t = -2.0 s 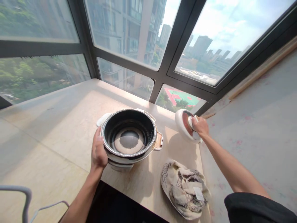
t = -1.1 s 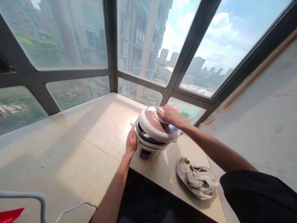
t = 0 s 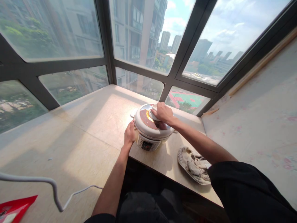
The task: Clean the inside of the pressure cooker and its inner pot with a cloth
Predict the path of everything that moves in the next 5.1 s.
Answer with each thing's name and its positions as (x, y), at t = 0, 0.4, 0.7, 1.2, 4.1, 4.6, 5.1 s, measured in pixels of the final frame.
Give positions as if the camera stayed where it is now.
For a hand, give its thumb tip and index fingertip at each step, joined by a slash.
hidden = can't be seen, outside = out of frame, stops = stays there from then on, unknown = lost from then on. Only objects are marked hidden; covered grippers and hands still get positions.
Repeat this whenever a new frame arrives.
white and brown pressure cooker lid: (154, 120) (155, 120) (155, 119) (155, 119) (218, 141) stops
gold and white pressure cooker body: (150, 138) (151, 137) (151, 137) (151, 137) (205, 156) stops
right hand: (152, 109)/(158, 106) (152, 111)/(157, 108) (152, 112)/(154, 108) (153, 113)/(153, 109) (244, 159)/(233, 154) (178, 160)/(176, 161) (167, 152)/(164, 151)

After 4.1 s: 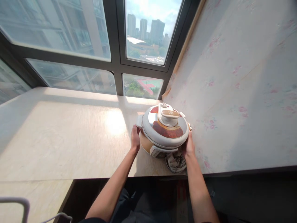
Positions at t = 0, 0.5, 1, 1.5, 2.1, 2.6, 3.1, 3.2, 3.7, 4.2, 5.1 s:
white and brown pressure cooker lid: (166, 125) (166, 124) (166, 124) (166, 124) (166, 124) (166, 124) (166, 124) (166, 124) (166, 126) (146, 125) (19, 136)
gold and white pressure cooker body: (161, 141) (161, 142) (161, 142) (161, 142) (161, 142) (161, 142) (161, 142) (161, 142) (162, 144) (146, 144) (50, 159)
left hand: (134, 125)/(141, 126) (118, 158)/(122, 157) (118, 159)/(122, 157) (118, 159)/(122, 157) (118, 158)/(121, 157) (119, 158)/(121, 156) (133, 144)/(133, 141) (136, 134)/(136, 132) (140, 119)/(138, 126) (116, 121)/(116, 128) outside
right hand: (189, 132)/(183, 129) (139, 157)/(138, 158) (128, 152)/(127, 152) (129, 152)/(127, 152) (131, 155)/(129, 156) (151, 165)/(149, 165) (190, 143)/(190, 138) (190, 138)/(188, 133) (188, 128)/(185, 124) (169, 127)/(167, 124) (66, 125)/(70, 121)

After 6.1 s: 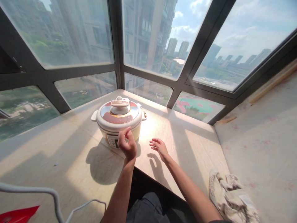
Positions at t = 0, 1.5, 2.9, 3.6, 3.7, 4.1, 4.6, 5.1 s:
left hand: (129, 132)/(130, 128) (184, 169)/(185, 170) (184, 168)/(184, 169) (184, 168)/(184, 168) (184, 168)/(183, 168) (183, 168)/(184, 169) (182, 170)/(185, 171) (182, 170)/(185, 172)
right hand: (153, 141)/(153, 140) (204, 183)/(199, 180) stops

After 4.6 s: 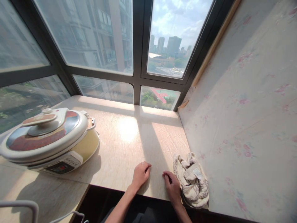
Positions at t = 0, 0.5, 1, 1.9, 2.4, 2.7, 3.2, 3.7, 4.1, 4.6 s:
white and brown pressure cooker lid: (45, 132) (45, 132) (45, 132) (45, 132) (45, 132) (45, 132) (45, 132) (45, 132) (55, 133) (52, 134)
gold and white pressure cooker body: (59, 153) (59, 153) (59, 153) (59, 153) (59, 153) (59, 153) (59, 153) (59, 153) (69, 155) (66, 158)
beige patterned cloth: (192, 180) (192, 180) (192, 180) (187, 169) (186, 166) (186, 170) (185, 164) stops
left hand: (148, 167)/(151, 168) (147, 169)/(151, 168) (148, 168)/(151, 168) (147, 168)/(151, 168) (145, 170)/(149, 169) (133, 167)/(136, 165) (24, 166)/(26, 161) (3, 162)/outside (5, 153)/(5, 154) outside/(9, 153)
right hand: (166, 175)/(163, 173) (165, 173)/(163, 172) (165, 174)/(163, 172) (178, 164)/(181, 157) (176, 160)/(178, 154) (176, 165)/(177, 158) (159, 147)/(161, 142) (92, 128)/(99, 122) (85, 121)/(90, 122) (89, 122)/(90, 122)

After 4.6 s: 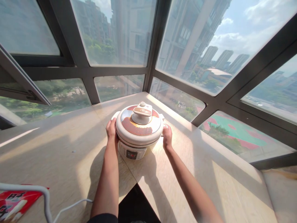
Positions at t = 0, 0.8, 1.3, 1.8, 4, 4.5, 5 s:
white and brown pressure cooker lid: (139, 122) (141, 125) (181, 151) (239, 195) (187, 155) (143, 122) (139, 119)
gold and white pressure cooker body: (136, 144) (137, 147) (169, 175) (213, 216) (174, 178) (141, 145) (138, 142)
left hand: (115, 118)/(116, 121) (118, 120)/(119, 123) (155, 139)/(153, 142) (204, 165)/(198, 165) unknown
right hand: (164, 126)/(162, 125) (168, 132)/(165, 135) (216, 168)/(208, 165) outside (232, 181)/(217, 175) (172, 128)/(169, 133) (170, 129)/(166, 130)

